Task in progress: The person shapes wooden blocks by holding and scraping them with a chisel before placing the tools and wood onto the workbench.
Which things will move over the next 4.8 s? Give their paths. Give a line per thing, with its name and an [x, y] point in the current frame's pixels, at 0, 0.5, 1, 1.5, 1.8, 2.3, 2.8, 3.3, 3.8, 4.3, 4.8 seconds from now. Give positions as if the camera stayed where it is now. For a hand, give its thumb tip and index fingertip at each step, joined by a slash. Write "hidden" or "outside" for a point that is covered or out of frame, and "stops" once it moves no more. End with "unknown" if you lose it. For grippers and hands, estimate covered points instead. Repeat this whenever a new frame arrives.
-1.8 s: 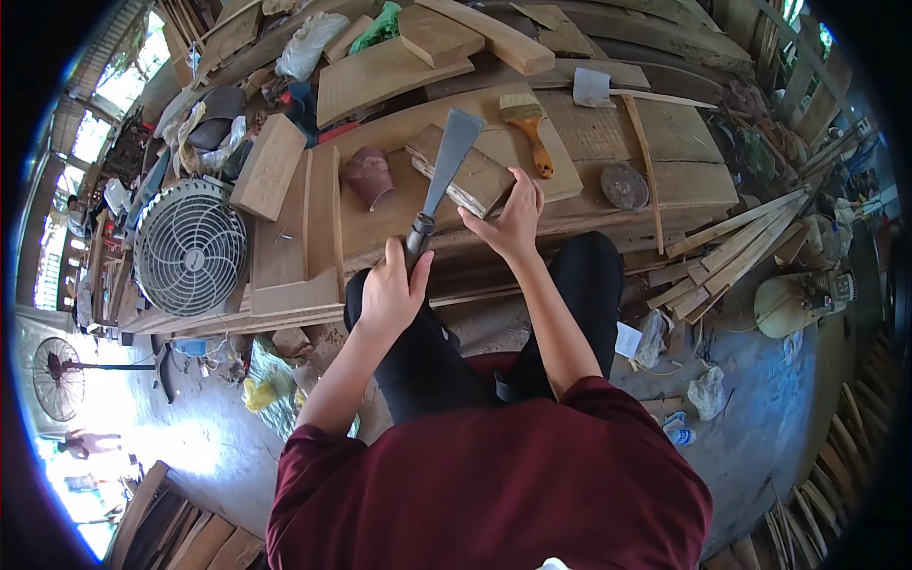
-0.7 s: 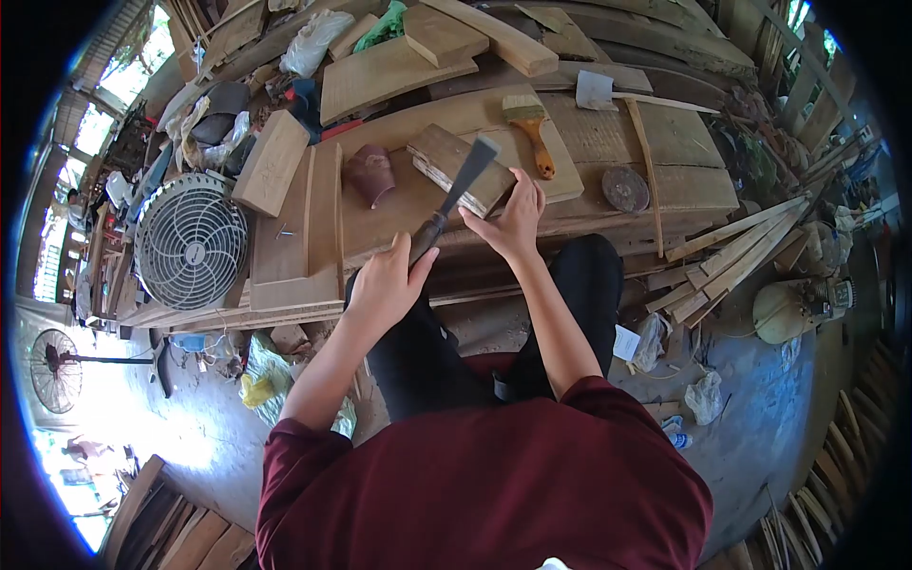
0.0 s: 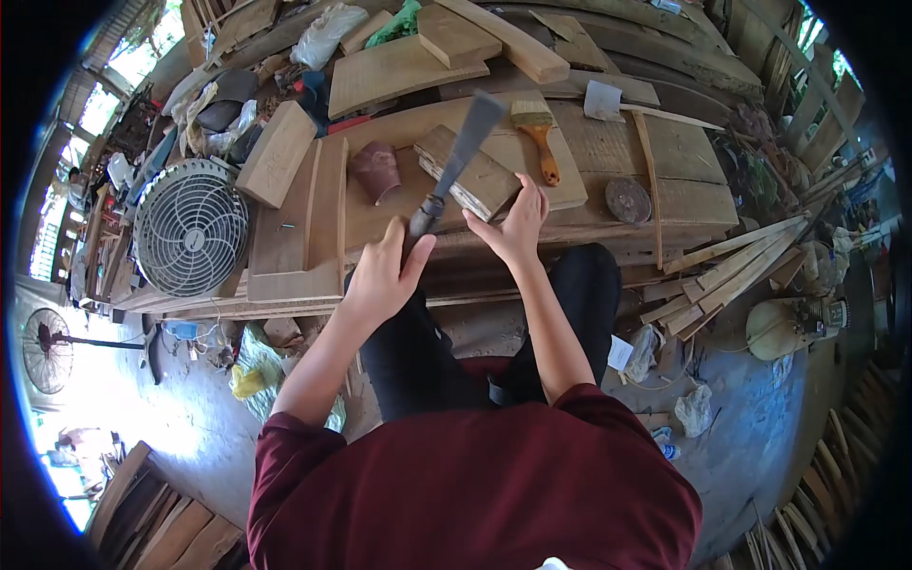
wide chisel with wooden handle: [440, 191] [442, 213] [442, 191] [447, 213] [448, 216] [433, 195] [451, 206] [445, 210] [463, 210] [482, 212] [489, 212]
thick pale wood block: [276, 154] [276, 154] [276, 154] [276, 154] [276, 154] [276, 154] [276, 154] [276, 154] [276, 154] [282, 150] [444, 151]
left hand: [429, 245]/[405, 241] [432, 246]/[409, 239] [428, 236]/[400, 238] [430, 246]/[405, 241] [432, 252]/[409, 249] [422, 238]/[403, 244] [431, 241]/[405, 239] [434, 249]/[411, 249] [464, 268]/[447, 219] [286, 155]/[255, 151] [453, 152]/[404, 134]

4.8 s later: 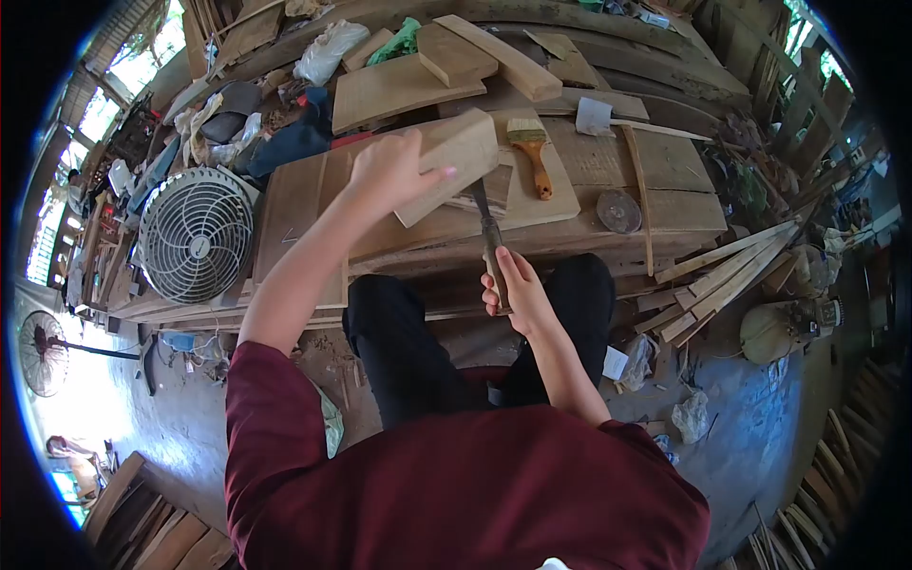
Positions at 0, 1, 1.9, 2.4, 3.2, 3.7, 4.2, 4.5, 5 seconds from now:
wide chisel with wooden handle: [487, 224] [491, 224] [501, 223] [500, 221] [525, 216] [505, 222] stops
thick pale wood block: [445, 165] [477, 159] [471, 147] [482, 126] [403, 205] [422, 217] [465, 144] [459, 151] [480, 147]
left hand: [454, 167]/[407, 149] [486, 155]/[486, 104] [481, 152]/[489, 106] [491, 132]/[493, 81] [400, 198]/[368, 163] [421, 212]/[392, 175] [472, 144]/[460, 92] [465, 150]/[452, 104] [487, 152]/[489, 106]
right hand: [503, 245]/[492, 264] [502, 244]/[488, 259] [514, 240]/[497, 251] [512, 242]/[497, 254] [519, 251]/[530, 248] [512, 260]/[527, 225] [522, 259]/[530, 222] stops

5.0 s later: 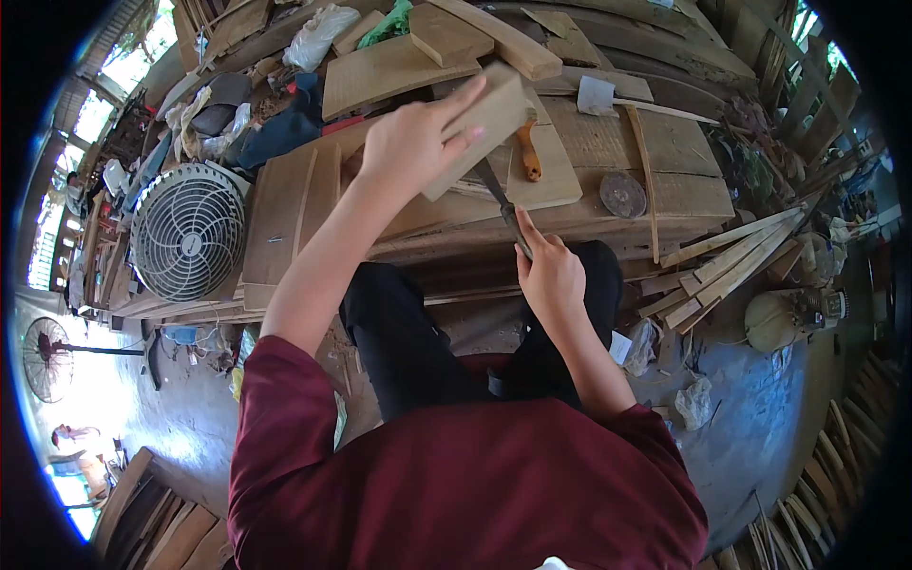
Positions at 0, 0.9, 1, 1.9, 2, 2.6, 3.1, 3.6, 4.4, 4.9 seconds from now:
thick pale wood block: [473, 130] [476, 75] [474, 115] [421, 335] [429, 333] [401, 314] [425, 317] [403, 207] [471, 131] [479, 95]
left hand: [481, 135]/[482, 86] [483, 91]/[484, 38] [485, 125]/[490, 79] [408, 331]/[423, 326] [415, 330]/[426, 324] [377, 317]/[403, 311] [409, 322]/[418, 310] [386, 230]/[359, 178] [482, 124]/[484, 90] [481, 93]/[477, 53]
right hand: [522, 249]/[523, 206] [520, 251]/[521, 208] [520, 251]/[521, 207] [504, 258]/[526, 255] [500, 260]/[523, 261] [509, 256]/[514, 236] [507, 264]/[529, 215] [495, 272]/[504, 240] [502, 261]/[512, 226] [500, 262]/[511, 226]

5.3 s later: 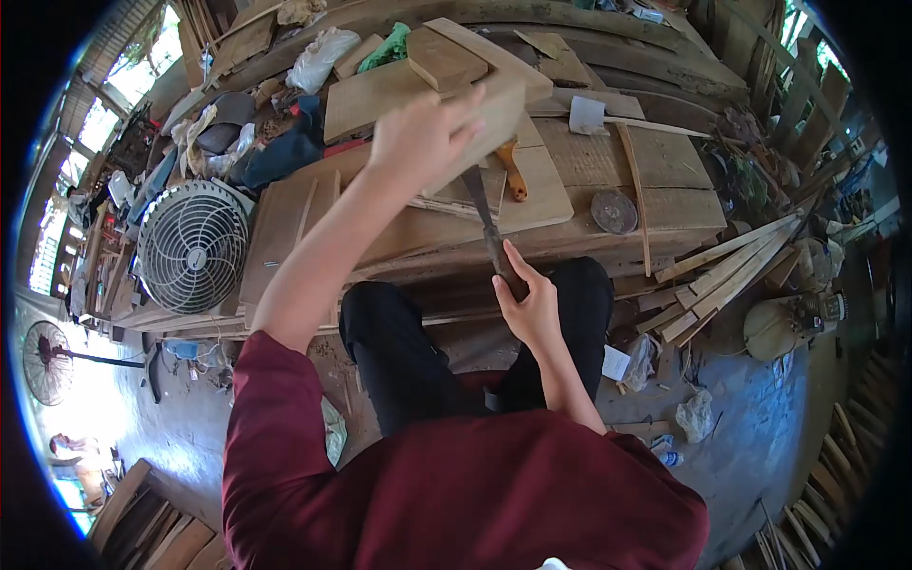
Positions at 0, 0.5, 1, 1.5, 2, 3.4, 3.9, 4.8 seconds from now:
wide chisel with wooden handle: [490, 231] [491, 233] [490, 243] [527, 222] [495, 229] stops
thick pale wood block: [469, 131] [458, 159] [397, 248] [382, 307] [417, 320] [484, 139] [449, 130] [490, 117]
left hand: [478, 135]/[482, 100] [450, 144]/[445, 114] [386, 265]/[415, 263] [386, 315]/[398, 324] [417, 330]/[432, 330] [481, 152]/[483, 94] [441, 130]/[438, 90] [487, 118]/[488, 73]
right hand: [498, 278]/[507, 240] [498, 279]/[506, 241] [487, 292]/[502, 256] [534, 277]/[550, 247] [525, 277]/[515, 226] [502, 280]/[503, 232] [492, 279]/[495, 237] [495, 276]/[495, 234]

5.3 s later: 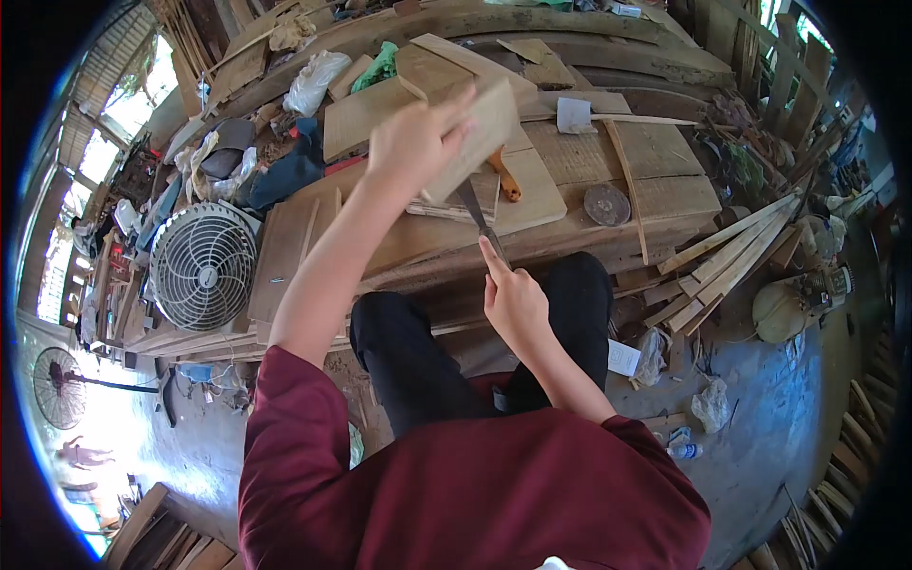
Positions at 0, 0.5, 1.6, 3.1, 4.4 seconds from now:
wide chisel with wooden handle: [484, 231] [484, 233] [483, 230] [482, 235] [406, 315]
thick pale wood block: [465, 140] [480, 146] [452, 138] [275, 208] [275, 211]
left hand: [469, 125]/[470, 96] [492, 146]/[501, 116] [458, 126]/[467, 98] [281, 199]/[258, 192] [425, 352]/[413, 342]
right hand: [490, 280]/[487, 237] [491, 280]/[483, 238] [495, 282]/[486, 237] [490, 286]/[487, 239] [477, 238]/[467, 190]

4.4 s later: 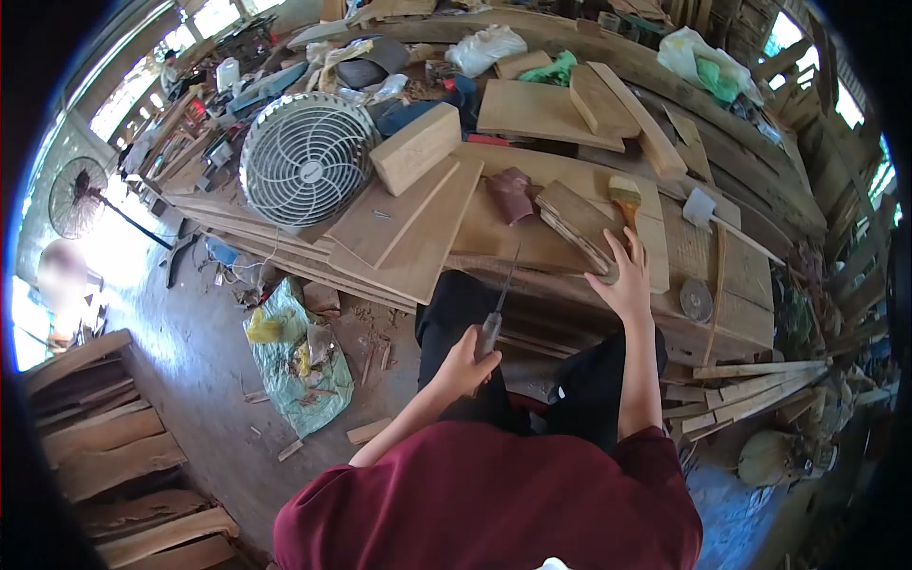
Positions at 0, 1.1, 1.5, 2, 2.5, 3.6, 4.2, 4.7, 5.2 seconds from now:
wide chisel with wooden handle: [497, 311] [506, 288] [525, 295] [531, 299] [537, 297] [547, 281] [550, 227] [548, 205] [526, 257]
rough-edged brown wood block: [580, 228] [590, 219] [592, 218] [593, 219] [612, 236] [603, 220] [584, 175] [583, 174] [586, 182]
left hand: [499, 353]/[489, 338] [509, 338]/[499, 298] [524, 337]/[518, 313] [515, 325]/[519, 317] [522, 339]/[516, 309] [525, 332]/[523, 288] [527, 266]/[531, 223] [535, 239]/[525, 209] [514, 286]/[511, 289]
right hand: [592, 275]/[608, 231] [549, 269]/[584, 231] [549, 270]/[587, 234] [552, 270]/[591, 236] [585, 267]/[619, 242] [580, 247]/[611, 249] [569, 204]/[589, 213] [567, 198]/[587, 211] [569, 208]/[587, 219]

